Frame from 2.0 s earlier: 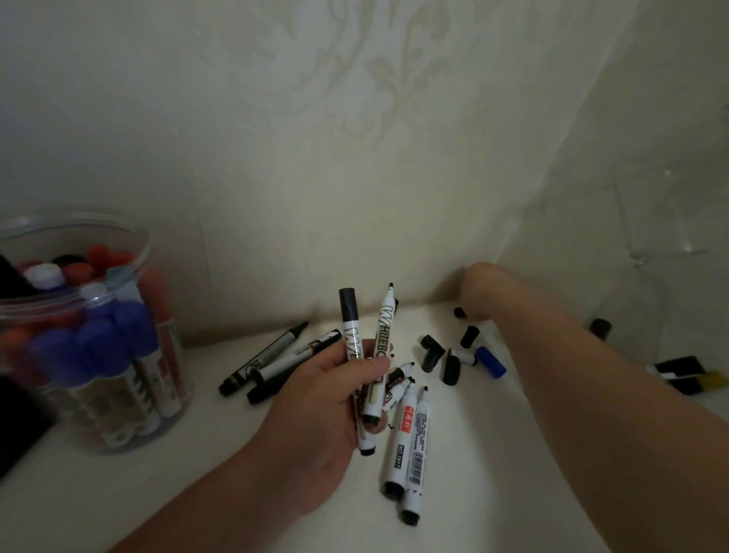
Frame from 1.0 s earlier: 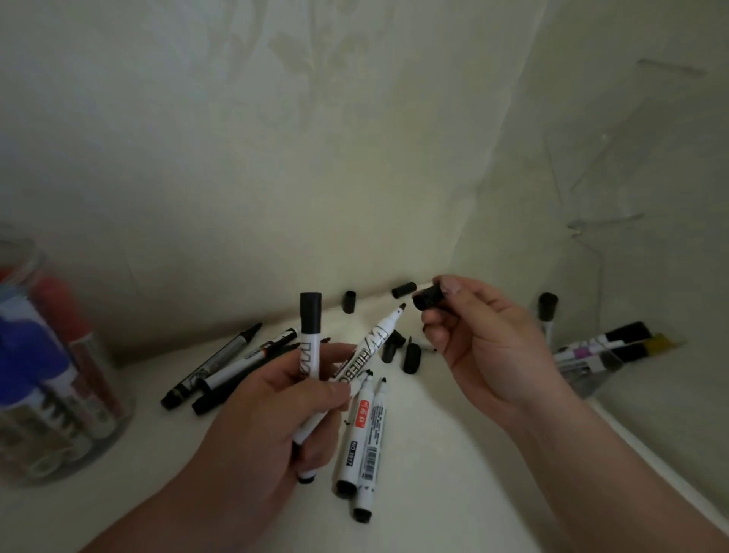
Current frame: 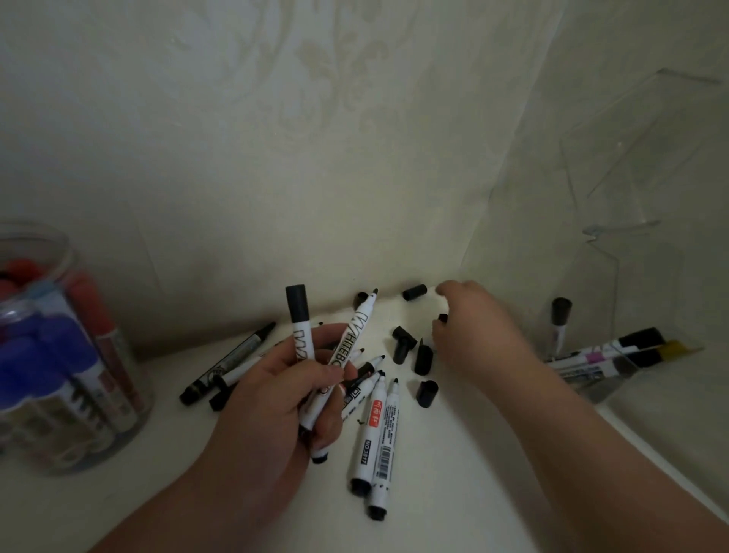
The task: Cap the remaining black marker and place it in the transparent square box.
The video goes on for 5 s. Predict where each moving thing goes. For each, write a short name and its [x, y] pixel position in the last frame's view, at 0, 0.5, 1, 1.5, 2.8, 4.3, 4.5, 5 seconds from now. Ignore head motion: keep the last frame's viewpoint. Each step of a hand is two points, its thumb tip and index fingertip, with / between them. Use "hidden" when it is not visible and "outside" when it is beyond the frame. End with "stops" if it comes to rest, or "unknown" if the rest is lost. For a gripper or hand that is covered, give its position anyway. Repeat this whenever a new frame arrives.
white whiteboard marker with black cap: [305, 356] [316, 363] [318, 368] [326, 372] [367, 397] [392, 367] [399, 373] outside
white whiteboard marker with large lettering: [341, 357] [356, 365] [362, 368] [373, 389] [387, 400] [414, 374] [419, 381] outside
black marker cap: [443, 319] [431, 301] [411, 311] [428, 348] [399, 323] [423, 297] [433, 295] [524, 302]
left hand: [344, 381]/[364, 343] [360, 401]/[379, 345] [368, 402]/[381, 362] [376, 403]/[381, 383] [405, 417]/[418, 387] [426, 466]/[428, 459] [429, 473]/[429, 460] [395, 426]/[418, 389]
right hand: [442, 318]/[438, 295] [432, 289]/[417, 288] [417, 320]/[398, 288] [426, 353]/[416, 361] [373, 343]/[368, 306] [412, 345]/[399, 271] [418, 312]/[408, 279] outside

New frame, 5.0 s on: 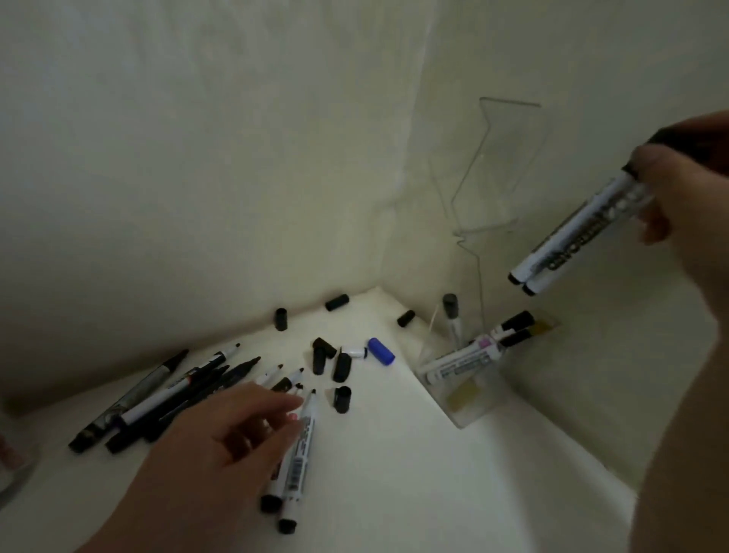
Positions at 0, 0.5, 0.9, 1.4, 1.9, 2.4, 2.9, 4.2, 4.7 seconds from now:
white whiteboard marker with black cap: [583, 219] [460, 325] stops
white whiteboard marker with large lettering: [595, 231] [483, 312] stops
white marker with barcode label: [300, 462] [300, 462] [300, 462] [275, 456] [222, 392] [239, 379] [208, 364] [168, 350] [159, 363]
white marker with red label: [279, 477] [279, 477] [279, 477] [269, 424] [263, 444] stops
black marker cap: [412, 299] [491, 294] stops
black marker cap: [325, 348] [325, 348] [325, 348] [325, 348] [325, 348] [325, 348] [325, 348] [250, 316] [248, 337]
left hand: [299, 436]/[311, 397] [220, 368]/[226, 369] [237, 403]/[233, 402] [279, 431]/[263, 432] [275, 425]/[287, 374] [269, 416]/[272, 350] [227, 356]/[240, 342] [232, 345]/[245, 324] [242, 352]/[255, 327]
right hand: [651, 130]/[657, 140] [457, 178]/[472, 196] [283, 449]/[292, 447] [286, 433]/[285, 424] [248, 402]/[252, 252] [353, 331]/[338, 336] [329, 364]/[339, 355] [263, 318]/[260, 303] [257, 340]/[264, 337]

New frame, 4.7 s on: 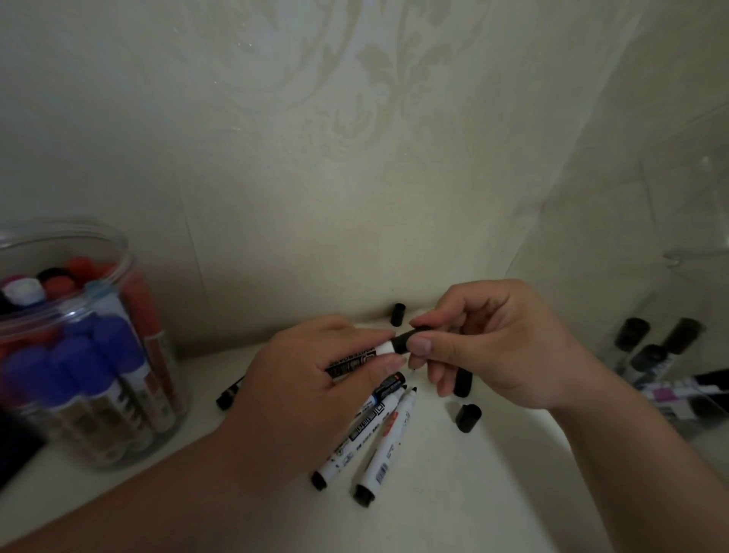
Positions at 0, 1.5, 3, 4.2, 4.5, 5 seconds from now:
white marker with barcode label: [355, 360] [368, 353] [371, 366] [419, 437] [397, 449] [401, 464]
black marker cap: [409, 340] [404, 335] [420, 351] [474, 348] [484, 357] [454, 481]
left hand: [399, 354]/[411, 328] [402, 342]/[427, 343] [411, 359]/[412, 365] [454, 426]/[414, 403] [394, 371]/[363, 389] [366, 428]/[347, 419]
right hand: [415, 344]/[418, 341] [401, 319]/[414, 331] [417, 353]/[420, 357] [468, 332]/[473, 343] [480, 346]/[486, 356] [425, 481]/[395, 447]

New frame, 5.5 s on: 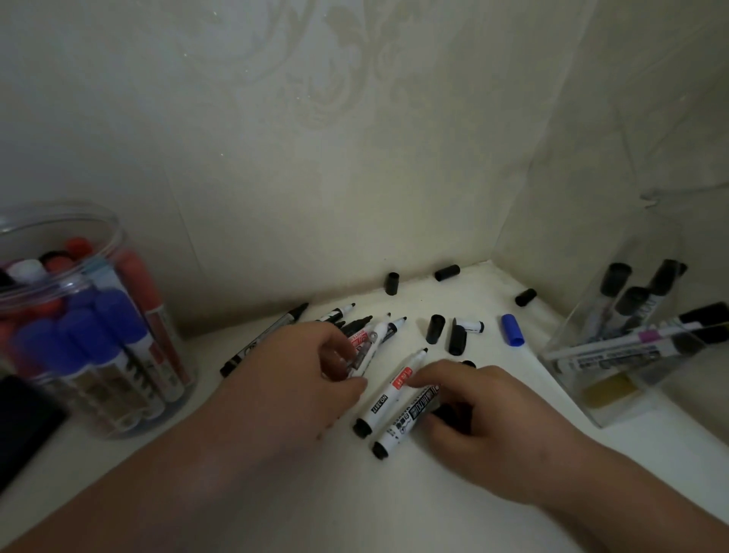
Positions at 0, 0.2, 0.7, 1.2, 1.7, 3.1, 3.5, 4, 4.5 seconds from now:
white marker with black label: [364, 358] [394, 346] [405, 359] [390, 393] [394, 394] [341, 349] [339, 351] [382, 371] [385, 369]
black marker cap: [452, 416] [472, 345] [497, 313] [440, 380] [448, 387] [498, 395] stops
black marker cap: [525, 298] [525, 298] [525, 298] [525, 298] [525, 298] hidden [475, 241] [471, 340] [479, 346]
left hand: [368, 374]/[360, 355] [396, 383]/[399, 340] [388, 382]/[407, 359] [423, 401]/[430, 374] [438, 393]/[441, 373] [374, 338]/[386, 312] [376, 339]/[389, 319] [411, 366]/[418, 337] [410, 364]/[414, 340]
right hand: [421, 414]/[404, 389] [463, 351]/[475, 347] [509, 325]/[492, 310] [445, 399]/[433, 384] [449, 397]/[450, 391] [501, 286]/[499, 288] [489, 255]/[490, 248] [489, 367]/[484, 329] [481, 357]/[489, 332]

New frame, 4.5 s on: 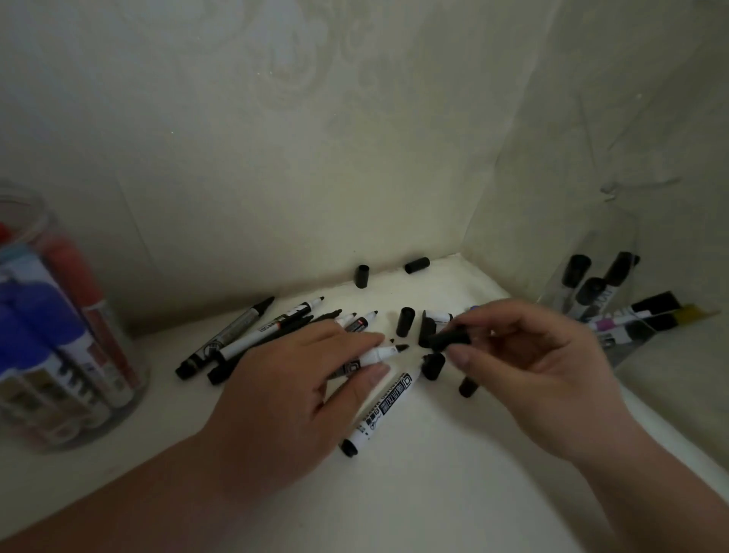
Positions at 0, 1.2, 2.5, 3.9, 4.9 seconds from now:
white marker with barcode label: [382, 409] [382, 409] [382, 409] [382, 409] [391, 381]
white marker with black label: [353, 365] [331, 343] [376, 367] [376, 384] [365, 390]
black marker cap: [468, 387] [468, 387] [431, 382] [453, 407] [468, 363]
black marker cap: [449, 339] [472, 364] [424, 365] [427, 374] [407, 372]
left hand: [380, 359]/[384, 334] [351, 336]/[367, 316] [430, 375]/[422, 393] [408, 376]/[410, 354] [379, 393]/[374, 398]
right hand: [451, 349]/[458, 324] [488, 356]/[459, 340] [443, 391]/[422, 343] [435, 368]/[434, 385] [472, 376]/[466, 354]

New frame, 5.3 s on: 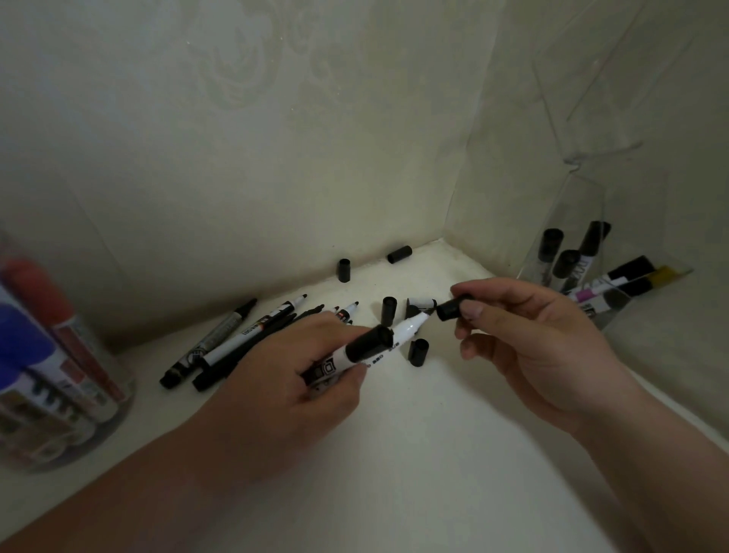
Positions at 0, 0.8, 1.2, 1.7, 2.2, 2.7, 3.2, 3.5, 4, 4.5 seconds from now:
white marker with barcode label: [370, 359] [362, 382] [369, 388] [378, 368] [397, 382] [378, 399] [367, 437] [365, 426] [326, 357] [314, 361]
white marker with black label: [327, 368] [313, 368] [318, 364] [346, 341] [361, 379] [359, 371] [373, 385] [372, 376] [313, 340] [304, 344]
black marker cap: [453, 308] [432, 364] [434, 373] [443, 302] [426, 302] [430, 326] [435, 360] [436, 360] [455, 337] [438, 336]
black marker cap: [369, 343] [353, 345] [345, 320] [360, 297] [384, 306] [381, 308] [402, 338] [407, 328] [321, 280] [309, 281]
left hand: [362, 367]/[385, 367] [401, 400]/[382, 369] [395, 410]/[376, 401] [401, 327]/[383, 384] [380, 337]/[397, 346] [376, 335]/[393, 345] [425, 412]/[417, 404] [418, 387]/[417, 414] [348, 310]/[364, 329] [336, 302]/[352, 333]
right hand: [467, 313]/[449, 297] [441, 374]/[424, 362] [414, 385]/[405, 379] [402, 346]/[410, 350] [406, 332]/[402, 349] [407, 353]/[392, 361] [414, 389]/[410, 390] [431, 360]/[410, 367] [445, 340]/[443, 335] [430, 278]/[421, 269]

